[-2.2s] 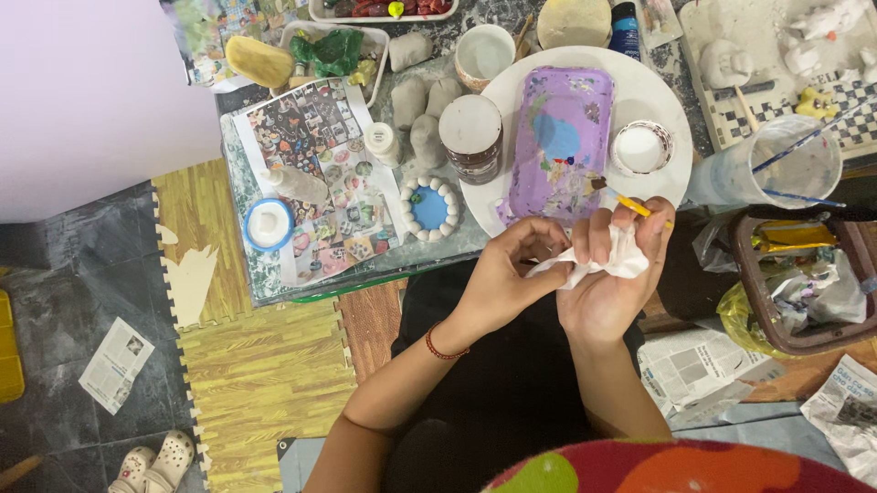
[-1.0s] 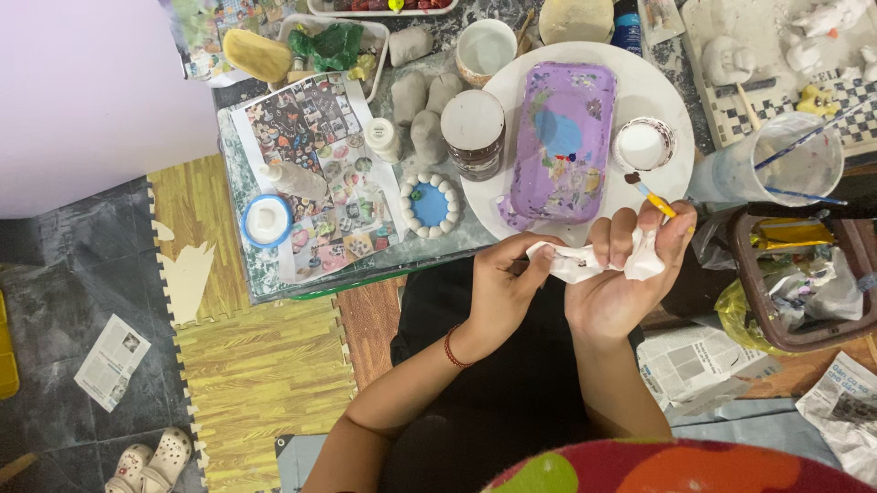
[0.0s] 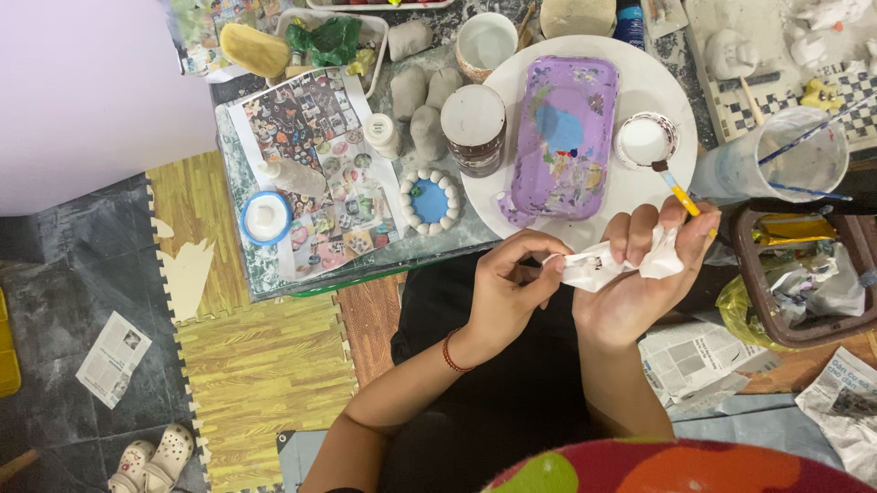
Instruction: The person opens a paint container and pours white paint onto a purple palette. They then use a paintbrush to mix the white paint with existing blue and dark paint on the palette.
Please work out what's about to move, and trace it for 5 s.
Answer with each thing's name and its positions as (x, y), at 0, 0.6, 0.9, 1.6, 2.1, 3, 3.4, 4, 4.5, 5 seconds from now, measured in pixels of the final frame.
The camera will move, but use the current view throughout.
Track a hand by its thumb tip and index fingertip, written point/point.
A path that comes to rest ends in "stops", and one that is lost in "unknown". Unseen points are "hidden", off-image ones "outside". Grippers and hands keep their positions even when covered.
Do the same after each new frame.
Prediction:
crumpled white tissue: (617, 263) (624, 263) (632, 262) (626, 269) (632, 268) (626, 273) (625, 275) (627, 275) (624, 279) (617, 284)
yellow-handled paintbrush: (684, 199) (697, 199) (706, 197) (693, 205) (703, 198) (697, 205) (691, 208) (702, 207) (698, 214) (684, 225)
left hand: (562, 263)/(565, 251) (557, 263)/(562, 250) (566, 274)/(572, 260) (569, 277)/(563, 271) (566, 282)/(565, 271) (570, 287)/(567, 277) (568, 291)/(566, 281) (575, 298)/(573, 270) (580, 293)/(573, 280) (572, 292)/(567, 278)
right hand: (717, 229)/(680, 227) (734, 234)/(695, 230) (740, 231)/(699, 228) (731, 239)/(693, 234) (737, 232)/(698, 229) (734, 237)/(695, 234) (727, 239)/(693, 235) (738, 240)/(701, 237) (733, 249)/(698, 242) (722, 257)/(685, 250)

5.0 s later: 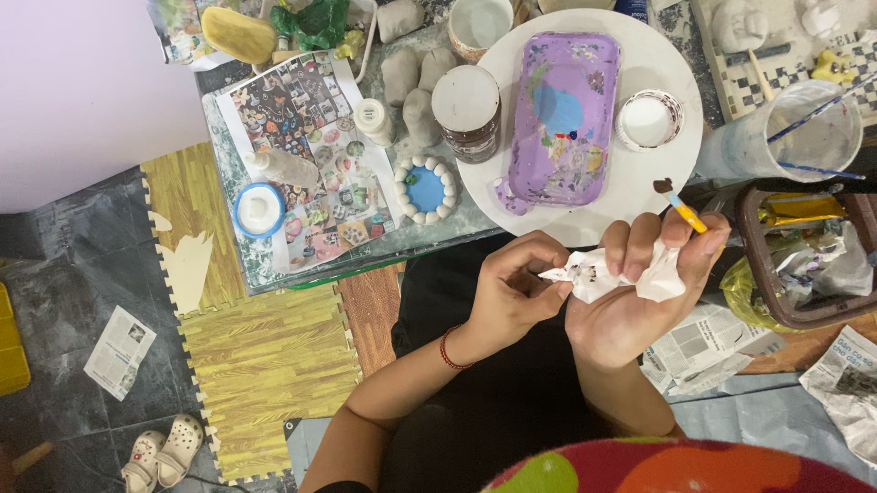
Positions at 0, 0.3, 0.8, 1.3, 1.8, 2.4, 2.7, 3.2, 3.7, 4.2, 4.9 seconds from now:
crumpled white tissue: (617, 275) (615, 277) (612, 280) (616, 281) (586, 289) (617, 279) (618, 278) (640, 274) (625, 280) (605, 269) (496, 221)
yellow-handled paintbrush: (687, 214) (684, 215) (681, 219) (691, 220) (655, 251) (697, 210) (701, 204) (681, 210) (656, 215) (643, 226) (612, 167)
left hand: (571, 283)/(565, 270) (571, 288)/(566, 273) (568, 288)/(565, 270) (561, 282)/(572, 275) (547, 267)/(563, 278) (556, 289)/(569, 274) (554, 282)/(564, 269) (592, 298)/(593, 275) (585, 291)/(571, 259) (577, 295)/(585, 267) (520, 209)/(495, 196)
right hand: (726, 247)/(688, 241) (722, 250)/(685, 243) (720, 253)/(683, 246) (731, 257)/(689, 251) (697, 278)/(668, 273) (735, 249)/(694, 247) (738, 242)/(697, 243) (721, 243)/(685, 238) (698, 246)/(665, 243) (673, 244)/(660, 238) (627, 171)/(632, 175)

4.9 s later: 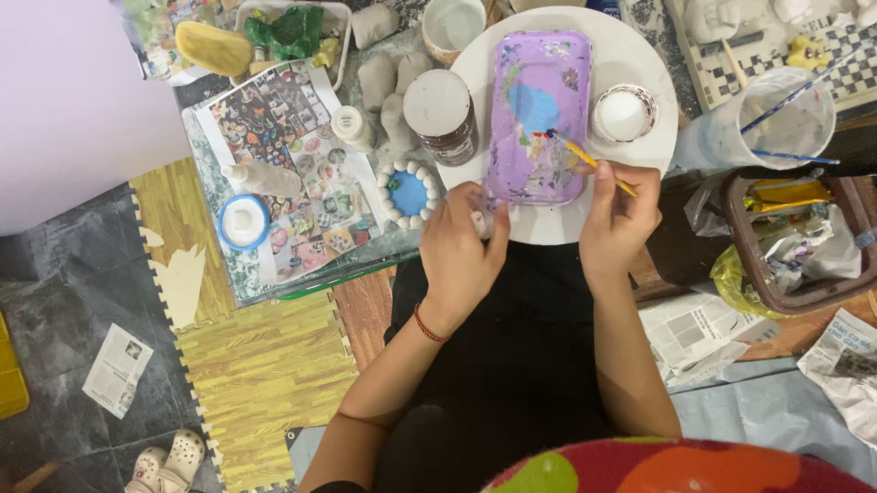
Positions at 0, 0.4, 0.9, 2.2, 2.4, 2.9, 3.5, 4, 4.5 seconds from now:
crumpled white tissue: (480, 222) (484, 197) (495, 217) (438, 376) (438, 375) (439, 378) (440, 382) stops
yellow-handled paintbrush: (592, 163) (587, 166) (634, 190) (657, 362) (645, 368) (655, 378) (662, 378) stops
purple paint palette tray: (539, 118) (543, 121) (552, 134) (570, 279) (568, 279) (572, 280) (578, 285) (583, 289) (591, 289)
left hand: (503, 209)/(477, 197) (503, 186)/(474, 175) (515, 206)/(497, 201) (475, 369)/(454, 358) (475, 367)/(453, 355) (477, 370)/(453, 359) (479, 376)/(456, 363) stops
right hand: (606, 166)/(612, 170) (599, 170)/(605, 178) (652, 199)/(663, 203) (661, 380)/(714, 380) (645, 386)/(666, 382) (653, 392)/(688, 387) (670, 399)/(722, 394) (666, 395)/(711, 389) (664, 393)/(708, 389)

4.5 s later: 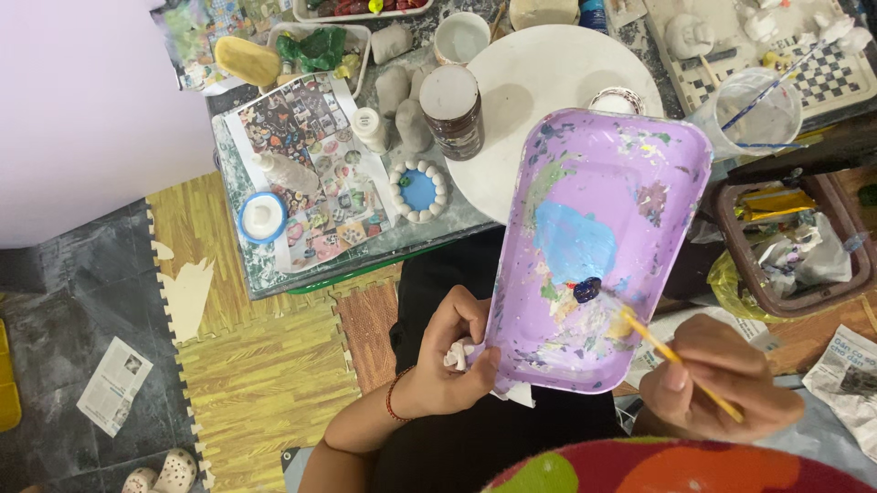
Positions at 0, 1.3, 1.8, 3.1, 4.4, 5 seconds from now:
yellow-handled paintbrush: (666, 352) (659, 361) (651, 368) (667, 359) (652, 350) (648, 358)
right hand: (665, 367)/(706, 361) (672, 377)/(723, 382) (658, 381)/(712, 387) (676, 378)/(727, 383) (663, 371)/(711, 375) (662, 376)/(711, 379)

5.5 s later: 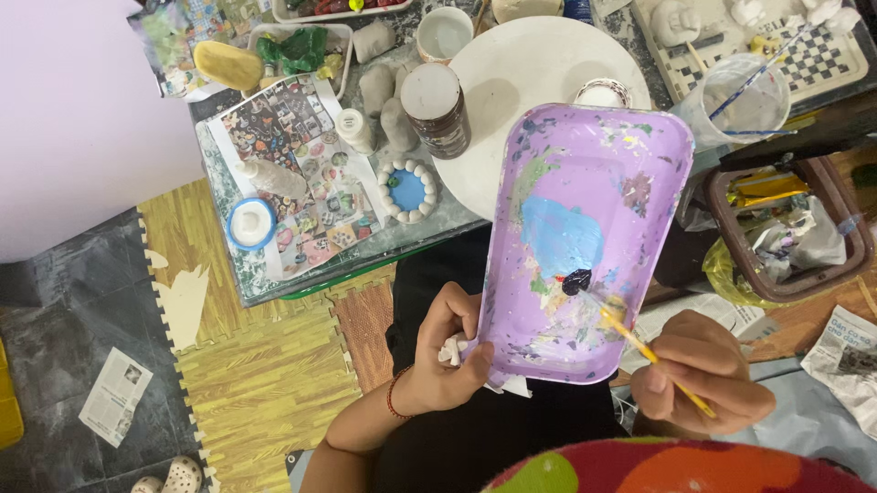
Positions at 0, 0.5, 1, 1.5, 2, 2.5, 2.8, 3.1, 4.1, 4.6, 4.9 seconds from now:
crumpled white tissue: (451, 351) (451, 350) (449, 350) (450, 349) (450, 351) (453, 348) (452, 349) (451, 349) (449, 348) (448, 349) (450, 286)
yellow-handled paintbrush: (645, 352) (648, 344) (652, 337) (647, 349) (652, 347) (656, 340) (646, 343) (648, 348) (643, 354) (643, 342) (652, 276)
purple paint palette tray: (582, 242) (580, 244) (580, 243) (581, 243) (580, 243) (584, 240) (583, 244) (581, 245) (576, 243) (576, 242) (579, 163)
left hand: (488, 345)/(466, 333) (487, 344)/(465, 332) (488, 344)/(466, 332) (488, 345)/(466, 332) (489, 345)/(467, 332) (491, 345)/(469, 332) (489, 344)/(467, 332) (489, 344)/(467, 332) (485, 342)/(463, 331) (484, 342)/(463, 331) (481, 278)/(467, 264)
right hand: (660, 361)/(709, 368) (657, 359)/(705, 365) (661, 353)/(710, 354) (658, 356)/(703, 358) (661, 359)/(707, 358) (676, 352)/(714, 351) (664, 353)/(708, 353) (665, 354)/(712, 357) (651, 368)/(699, 365) (652, 362)/(696, 357) (669, 288)/(713, 287)

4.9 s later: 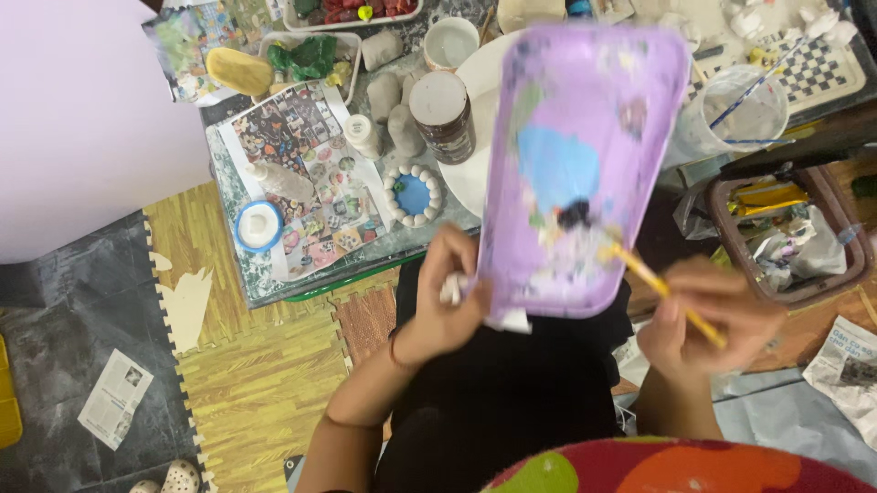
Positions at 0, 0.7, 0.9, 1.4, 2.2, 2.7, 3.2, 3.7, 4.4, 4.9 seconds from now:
crumpled white tissue: (454, 289) (475, 178) (473, 182) (462, 197) (465, 193) stops
yellow-handled paintbrush: (652, 281) (764, 115) (750, 134) (719, 158) (718, 152) (718, 149) (714, 139) (723, 145) (735, 146) (697, 165)
purple paint palette tray: (580, 170) outside outside outside outside stops
left hand: (484, 282)/(470, 268) (540, 130)/(491, 20) (539, 134)/(487, 17) (519, 157)/(472, 55) (521, 153)/(477, 51) stops
right hand: (669, 293)/(712, 292) (793, 150)/(832, 151) (785, 154)/(818, 162) (738, 169)/(787, 173) (731, 162)/(786, 159) (730, 160)/(783, 162) (725, 157)/(780, 156) (721, 164)/(783, 160) (742, 163)/(800, 164) (699, 179)/(768, 171)

